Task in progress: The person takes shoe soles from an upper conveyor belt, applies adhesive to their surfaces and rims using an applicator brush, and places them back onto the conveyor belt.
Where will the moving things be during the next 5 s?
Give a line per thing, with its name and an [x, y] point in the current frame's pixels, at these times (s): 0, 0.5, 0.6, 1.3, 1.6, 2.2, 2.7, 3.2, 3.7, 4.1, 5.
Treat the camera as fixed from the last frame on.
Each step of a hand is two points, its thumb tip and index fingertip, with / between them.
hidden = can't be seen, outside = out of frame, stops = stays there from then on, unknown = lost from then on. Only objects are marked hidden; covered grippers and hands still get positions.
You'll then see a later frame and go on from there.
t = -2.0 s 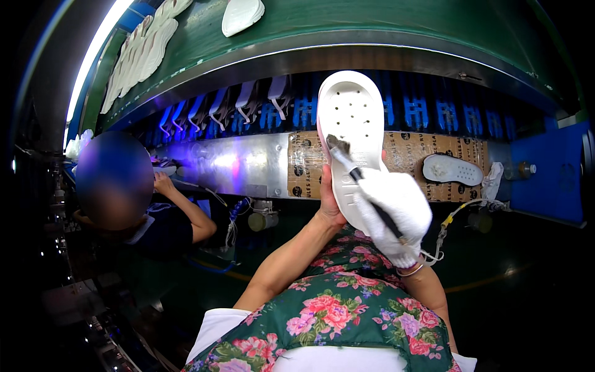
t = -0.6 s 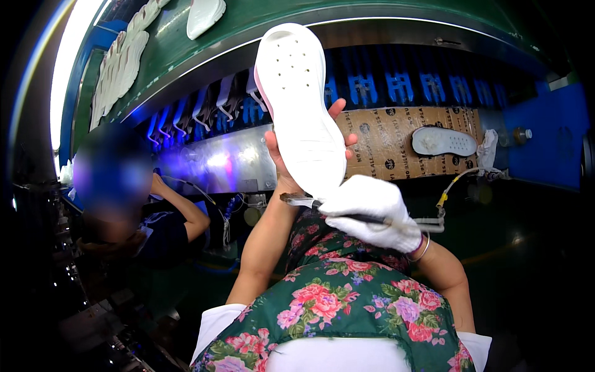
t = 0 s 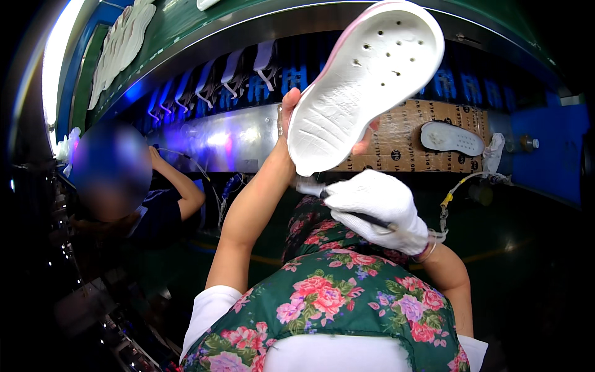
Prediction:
adhesive applicator brush: [335, 199] [331, 208] [343, 188] [336, 198] [410, 115] [435, 124] [462, 58] [450, 121] [392, 125] [373, 134] [361, 114]
white shoe sole with pink stripe: [358, 91] [381, 118] [383, 117] [355, 93] [351, 120] [345, 125] [365, 148] [244, 142] [173, 6] stops
left hand: [275, 86]/[367, 88] [316, 90]/[383, 101] [313, 93]/[381, 104] [291, 81]/[366, 79] [310, 103]/[366, 106] [311, 146]/[345, 125] [323, 188]/[359, 147] [204, 193]/[278, 124] [155, 65]/[190, 30] [194, 24]/[173, 22] [128, 175]/[121, 176]
right hand: [340, 212]/[335, 200] [339, 220]/[332, 207] [346, 207]/[344, 192] [345, 202]/[341, 183] [406, 125]/[408, 106] [454, 141]/[445, 120] [487, 79]/[476, 61] [465, 130]/[460, 120] [407, 127]/[402, 120] [387, 133]/[384, 126] [377, 120]/[374, 107]

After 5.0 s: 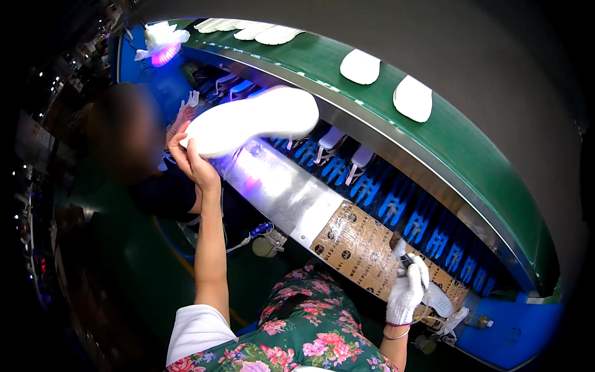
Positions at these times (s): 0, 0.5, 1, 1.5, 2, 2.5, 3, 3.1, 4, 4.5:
adhesive applicator brush: [404, 258] [393, 288] [420, 282] [414, 287] [390, 292] [382, 297] [370, 306] [385, 296] [368, 305] [375, 303]
white shoe sole with pink stripe: [249, 119] [351, 290] [379, 281] [378, 283] [373, 262] [374, 237] [377, 229] [381, 228] [409, 259] [395, 272]
left hand: [196, 137]/[188, 129] [355, 240]/[369, 249] [356, 251]/[400, 270] [358, 257]/[395, 265] [351, 235]/[390, 245] [342, 215]/[400, 247] [346, 202]/[402, 230] [352, 198]/[405, 233] [415, 230]/[418, 250] [431, 267]/[406, 263]
right hand: [412, 268]/[415, 258] [389, 299]/[398, 289] [413, 291]/[424, 283] [404, 299]/[414, 293] [384, 303]/[393, 295] [371, 310]/[379, 302] [365, 314]/[373, 309] [372, 310]/[381, 303] [362, 317]/[368, 309] [368, 314]/[375, 305]

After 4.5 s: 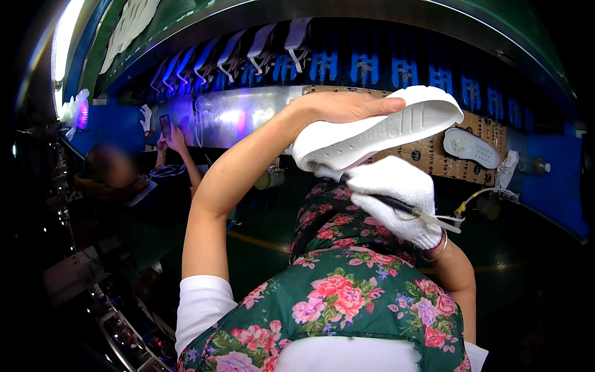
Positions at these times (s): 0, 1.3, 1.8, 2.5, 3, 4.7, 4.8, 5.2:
adhesive applicator brush: [355, 183] [406, 136] [379, 163] [393, 127] [373, 139] [366, 167] [365, 165] [354, 175]
white shoe sole with pink stripe: [377, 132] [364, 103] [359, 132] [371, 131] [376, 117] [377, 74] [382, 76] [402, 105]
left hand: [411, 103]/[394, 115] [346, 69]/[383, 83] [315, 114]/[355, 104] [333, 148]/[386, 131] [342, 137]/[395, 131] [291, 79]/[373, 68] [300, 75]/[373, 66] [314, 75]/[380, 82]
right hand: [356, 201]/[353, 187] [409, 150]/[411, 128] [379, 177]/[382, 161] [390, 165]/[397, 141] [377, 168]/[381, 147] [361, 190]/[360, 175] [361, 186]/[360, 172] [354, 197]/[346, 186]

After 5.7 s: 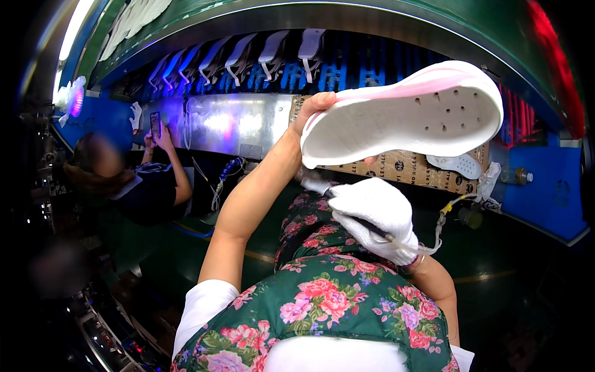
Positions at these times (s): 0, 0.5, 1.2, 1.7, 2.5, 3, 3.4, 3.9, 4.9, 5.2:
adhesive applicator brush: [338, 197] [339, 182] [386, 115] [370, 146] [351, 147] [350, 142] [355, 150] [366, 156] [350, 151] [347, 146]
white shoe sole with pink stripe: [402, 117] [385, 99] [352, 123] [176, 15] outside stops
white shoe sole with pink stripe: hidden hidden hidden hidden hidden [141, 58] [248, 165] [348, 175] [344, 158] [330, 147]
left hand: [311, 89]/[390, 104] [312, 80]/[380, 87] [317, 116]/[359, 112] [138, 41]/outside outside [134, 88]/[123, 94] [194, 126]/[208, 112] [305, 154]/[365, 161] [303, 139]/[360, 129] [283, 128]/[343, 115]
right hand: [340, 215]/[336, 203] [344, 197]/[342, 184] [385, 129]/[388, 117] [373, 155]/[373, 140] [353, 151]/[355, 141] [354, 146]/[355, 135] [363, 165]/[363, 146] [370, 170]/[374, 153] [354, 171]/[349, 158] [352, 170]/[348, 153]

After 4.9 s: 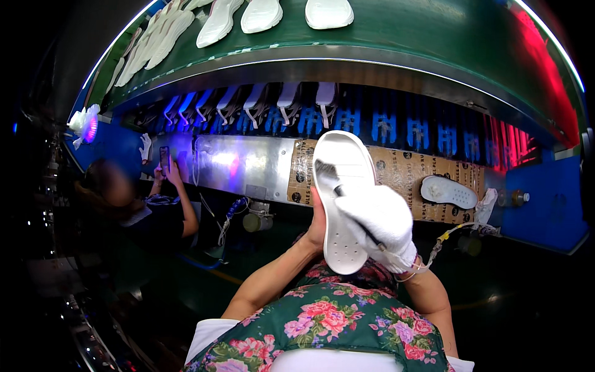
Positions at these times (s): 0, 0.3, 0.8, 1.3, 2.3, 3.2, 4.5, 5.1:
adhesive applicator brush: [346, 197] [343, 193] [323, 220] [319, 225] [322, 228] [318, 236] [363, 188] [354, 204]
white shoe sole with pink stripe: [343, 201] [331, 192] [309, 166] [293, 154] [326, 149] [349, 188] [339, 177] [331, 178]
left hand: [306, 185]/[358, 173] [289, 175]/[343, 161] [263, 163]/[339, 156] [248, 155]/[322, 160] [278, 128]/[350, 142] [371, 164]/[360, 176] [337, 165]/[357, 163] [290, 187]/[346, 163]
right hand: [350, 214]/[345, 203] [348, 214]/[344, 200] [330, 237]/[324, 223] [326, 242]/[316, 233] [325, 241]/[318, 231] [323, 248]/[318, 238] [363, 199]/[365, 182] [358, 222]/[357, 205]

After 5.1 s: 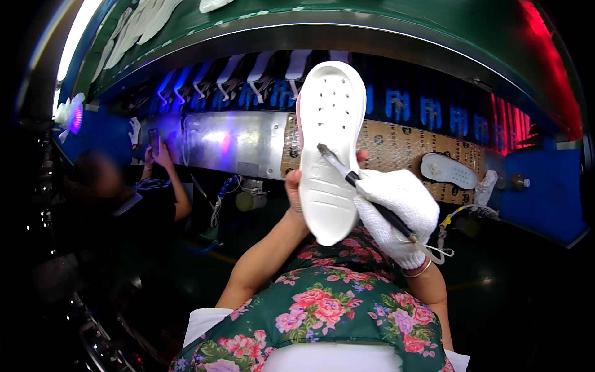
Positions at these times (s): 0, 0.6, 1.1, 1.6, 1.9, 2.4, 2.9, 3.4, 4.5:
adhesive applicator brush: [358, 182] [356, 158] [368, 164] [346, 177] [346, 177] [346, 194] [327, 217] [337, 209] [337, 202]
white shoe sole with pink stripe: [330, 153] [355, 157] [351, 150] [342, 135] [336, 127] [319, 118] [322, 115] [358, 126] [363, 123]
left hand: [286, 164]/[346, 137] [323, 177]/[370, 164] [318, 165]/[372, 157] [307, 151]/[372, 142] [293, 144]/[365, 134] [274, 136]/[356, 124] [266, 133]/[340, 103] [279, 127]/[368, 135] [297, 118]/[369, 118]
right hand: [361, 202]/[362, 184] [356, 185]/[355, 163] [365, 192]/[376, 170] [348, 197]/[351, 181] [346, 196]/[346, 184] [350, 211]/[352, 199] [331, 230]/[324, 223] [340, 224]/[341, 207] [340, 213]/[340, 198]

